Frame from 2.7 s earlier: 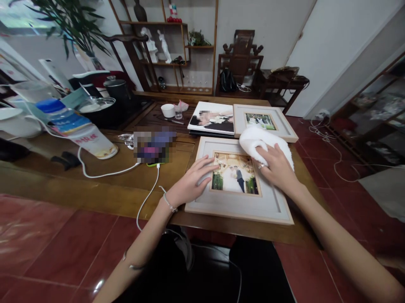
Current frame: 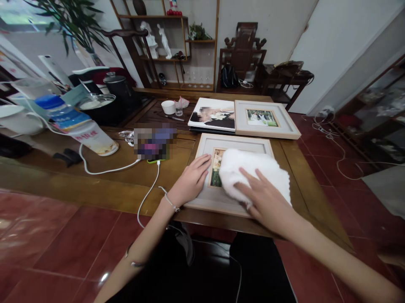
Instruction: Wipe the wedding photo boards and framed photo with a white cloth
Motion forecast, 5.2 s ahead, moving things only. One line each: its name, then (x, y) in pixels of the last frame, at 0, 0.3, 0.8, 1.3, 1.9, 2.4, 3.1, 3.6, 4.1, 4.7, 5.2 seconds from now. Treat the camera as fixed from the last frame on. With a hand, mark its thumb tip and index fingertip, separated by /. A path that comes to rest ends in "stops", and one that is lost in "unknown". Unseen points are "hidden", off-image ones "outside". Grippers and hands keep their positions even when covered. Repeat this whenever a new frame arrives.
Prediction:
white fluffy cloth: (254, 174) (261, 143) (243, 191) (253, 148) (257, 179) (258, 168) (267, 143) (269, 192) (267, 148) (247, 209) (262, 145)
right hand: (254, 201)/(231, 186) (253, 160)/(239, 148) (252, 226)/(220, 211) (250, 167)/(232, 157) (260, 207)/(234, 191) (255, 193)/(233, 181) (262, 157)/(250, 146) (282, 223)/(247, 210) (261, 161)/(249, 149) (265, 242)/(227, 231) (253, 160)/(241, 149)

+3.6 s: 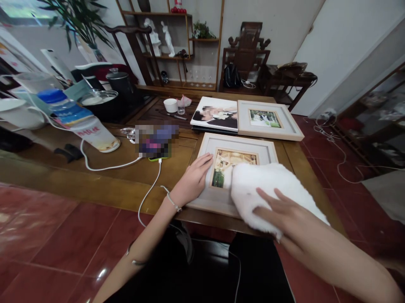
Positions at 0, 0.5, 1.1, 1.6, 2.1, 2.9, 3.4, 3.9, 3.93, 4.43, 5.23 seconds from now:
white fluffy cloth: (272, 194) (270, 149) (250, 210) (265, 146) (250, 212) (246, 168) (260, 160) (254, 163) (252, 165) (256, 165) (249, 181)
right hand: (286, 225)/(249, 210) (264, 162)/(252, 150) (268, 243)/(229, 231) (256, 161)/(244, 150) (270, 242)/(229, 237) (258, 194)/(228, 186) (269, 181)/(244, 169) (258, 187)/(233, 178) (259, 192)/(232, 183) (264, 188)/(237, 176) (271, 207)/(237, 202)

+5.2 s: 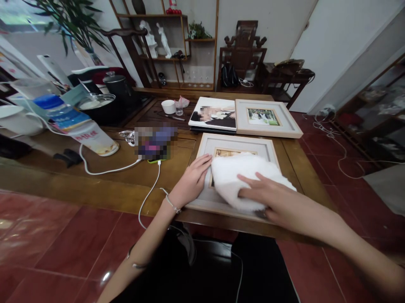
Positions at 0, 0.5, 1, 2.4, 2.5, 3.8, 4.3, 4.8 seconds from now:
white fluffy cloth: (248, 180) (263, 155) (311, 104) (268, 153) (271, 167) (271, 182) (267, 155) (271, 185)
right hand: (271, 205)/(237, 201) (269, 177)/(243, 168) (305, 155)/(296, 150) (275, 176)/(251, 165) (284, 191)/(252, 180) (300, 214)/(259, 199) (278, 180)/(251, 168) (295, 216)/(255, 200)

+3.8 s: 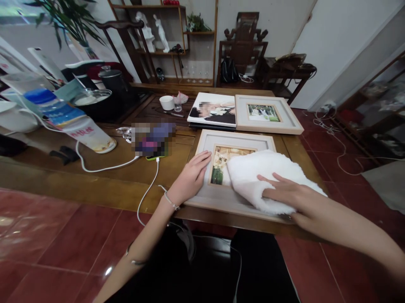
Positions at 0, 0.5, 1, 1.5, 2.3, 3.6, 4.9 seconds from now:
white fluffy cloth: (271, 179) (267, 152) (271, 182) (267, 163) (267, 163) (265, 168) hidden
right hand: (299, 211)/(259, 196) (278, 176)/(251, 165) (295, 213)/(255, 197) (280, 190)/(249, 176) (279, 189)/(250, 176) (277, 195)/(245, 185) unknown

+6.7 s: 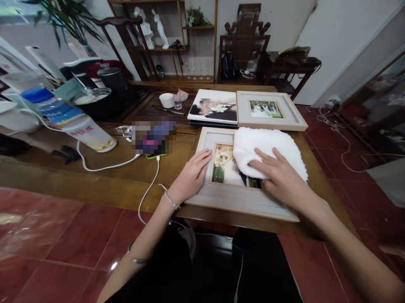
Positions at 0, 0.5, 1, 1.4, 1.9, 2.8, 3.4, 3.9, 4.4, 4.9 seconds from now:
white fluffy cloth: (269, 153) (259, 181) (260, 158) (258, 172) (259, 157) (264, 146) (255, 166) (249, 163) (256, 165) (252, 167)
right hand: (272, 179)/(247, 166) (289, 211)/(249, 202) (269, 184)/(240, 173) (280, 203)/(243, 192) (266, 185)/(238, 172) (267, 169)/(242, 156) (269, 192)/(239, 180) (257, 190)/(229, 182) (266, 190)/(238, 178) (261, 191)/(231, 185)

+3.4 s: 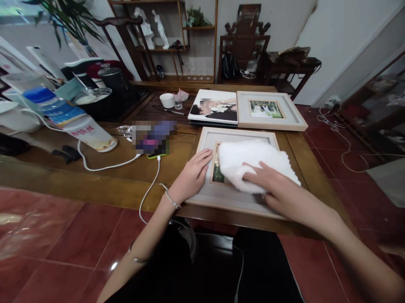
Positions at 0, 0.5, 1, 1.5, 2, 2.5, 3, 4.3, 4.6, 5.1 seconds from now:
white fluffy cloth: (256, 166) (250, 163) (257, 165) (253, 166) (267, 149) (238, 175) (269, 146) (294, 94) (262, 135) (262, 173)
left hand: (208, 165)/(218, 155) (209, 165)/(217, 155) (208, 165)/(217, 155) (208, 165)/(217, 155) (209, 165)/(217, 155) (208, 161)/(212, 146) (209, 165)/(214, 154) stops
right hand: (270, 192)/(240, 179) (258, 190)/(230, 182) (267, 190)/(239, 177) (262, 191)/(232, 185) (270, 172)/(246, 157) (249, 203)/(216, 200) (286, 164)/(260, 147) (299, 136)/(282, 126) (272, 155)/(251, 147) (281, 198)/(247, 184)

